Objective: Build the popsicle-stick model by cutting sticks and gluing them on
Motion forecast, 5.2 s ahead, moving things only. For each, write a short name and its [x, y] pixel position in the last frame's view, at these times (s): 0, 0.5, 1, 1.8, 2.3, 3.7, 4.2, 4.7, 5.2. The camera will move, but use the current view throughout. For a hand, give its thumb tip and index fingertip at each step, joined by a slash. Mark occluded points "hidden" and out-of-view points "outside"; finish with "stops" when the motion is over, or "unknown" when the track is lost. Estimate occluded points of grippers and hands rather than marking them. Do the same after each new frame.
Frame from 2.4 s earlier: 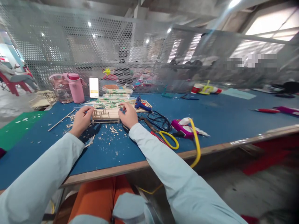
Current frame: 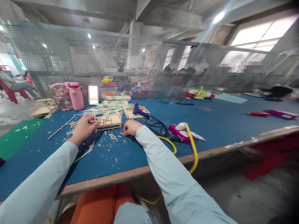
right hand: [124, 135]/[125, 135] [125, 134]/[124, 134] [125, 131]/[123, 131] [116, 123]/[116, 122] [114, 122]/[112, 124] [116, 120]/[114, 120] [114, 120]/[113, 120] [113, 122]/[113, 125] [113, 122]/[112, 124]

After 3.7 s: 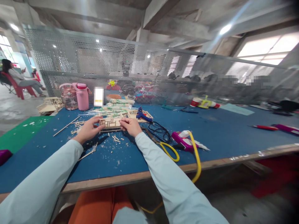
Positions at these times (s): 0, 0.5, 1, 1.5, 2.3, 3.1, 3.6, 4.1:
short wooden stick: hidden hidden hidden hidden hidden hidden [119, 141] [122, 131]
left hand: [105, 125]/[104, 124] [105, 125]/[104, 124] [105, 124]/[103, 126] [104, 123]/[103, 125] [90, 113]/[91, 116] [96, 115]/[96, 116] [118, 141]/[116, 146] [121, 131]/[120, 138]
right hand: [119, 122]/[118, 123] [118, 123]/[116, 123] [116, 125]/[116, 127] [116, 125]/[115, 126] [116, 125]/[115, 126] [118, 124]/[117, 124] [119, 142]/[121, 145] [162, 151]/[161, 142]

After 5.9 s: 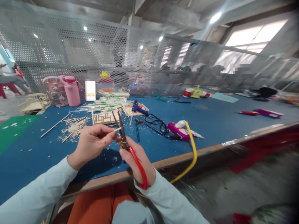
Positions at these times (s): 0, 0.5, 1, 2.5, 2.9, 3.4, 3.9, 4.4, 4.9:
scissors with red and yellow handles: [127, 147] [127, 148] [128, 148] [130, 147] [127, 149] [126, 149] [129, 149] [154, 140] [158, 140]
left hand: [115, 133]/[115, 134] [115, 135]/[115, 137] [116, 133]/[118, 140] [118, 130]/[118, 138] [117, 134]/[118, 135] [114, 136]/[117, 133] [113, 135]/[118, 132] [116, 135]/[115, 137] [109, 126]/[112, 126]
right hand: [120, 148]/[115, 141] [126, 154]/[117, 145] [126, 154]/[119, 138] [128, 152]/[120, 137] [124, 156]/[114, 139] [122, 157]/[113, 141] [123, 150]/[119, 147] [160, 146]/[159, 144] [111, 127]/[109, 127]

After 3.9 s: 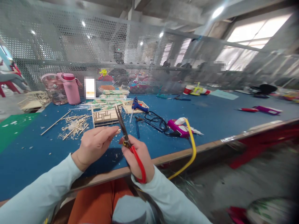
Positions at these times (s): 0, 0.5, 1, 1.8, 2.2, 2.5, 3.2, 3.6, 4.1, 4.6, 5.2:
short wooden stick: [119, 129] [119, 131] [115, 124] [111, 115] [111, 116] [111, 116] [111, 116] [111, 116] hidden hidden hidden
scissors with red and yellow handles: [129, 146] [154, 137] [158, 137] stops
left hand: [113, 133]/[118, 130] [116, 132]/[115, 134] [109, 123]/[113, 124] [106, 117]/[113, 101] [107, 117]/[114, 105] [109, 117]/[114, 104] [111, 113]/[115, 103] [95, 102]/[99, 93] [102, 113]/[102, 108] [94, 108]/[96, 108] [95, 114]/[92, 113]
right hand: [123, 147]/[120, 144] [160, 143]/[159, 141] [112, 125]/[110, 125] [112, 115]/[111, 116] [111, 117]/[109, 118] [111, 118]/[109, 119] [111, 117]/[109, 120] [110, 118]/[109, 119] [110, 116]/[108, 115] [126, 103]/[121, 104] [139, 106]/[139, 102]

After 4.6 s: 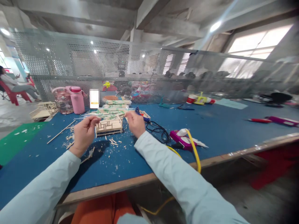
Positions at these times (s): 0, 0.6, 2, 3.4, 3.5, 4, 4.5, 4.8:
blue hot glue gun: [139, 112] [139, 113] [128, 121] [127, 121] [127, 121] [129, 119] stops
left hand: [96, 119]/[98, 119] [97, 123]/[95, 122] [99, 128]/[95, 128] [99, 128]/[95, 127] [99, 128]/[95, 127] [99, 128]/[95, 128] [99, 128]/[95, 128] [90, 121]/[91, 122]
right hand: [126, 114]/[122, 115] [140, 115]/[140, 112] [130, 124]/[129, 126] [129, 124]/[126, 123] [129, 124]/[126, 122] [130, 122]/[130, 125] stops

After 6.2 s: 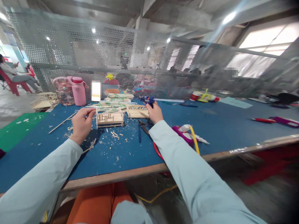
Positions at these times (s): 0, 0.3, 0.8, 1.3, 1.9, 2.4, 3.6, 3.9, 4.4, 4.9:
blue hot glue gun: [149, 101] [141, 110] [142, 112] [142, 112] [142, 112] [142, 112] [142, 112] [142, 112] [142, 112] hidden
left hand: [94, 110]/[96, 110] [105, 117]/[107, 118] [116, 113]/[115, 117] [92, 110]/[93, 110] [104, 119]/[103, 115] stops
right hand: [146, 104]/[145, 101] [146, 113]/[143, 108] [114, 116]/[113, 118] [119, 117]/[119, 118] [118, 119]/[117, 119] [117, 119]/[116, 119] [116, 118]/[115, 119] [116, 118]/[114, 119] [125, 116]/[119, 114] [138, 109]/[137, 108]

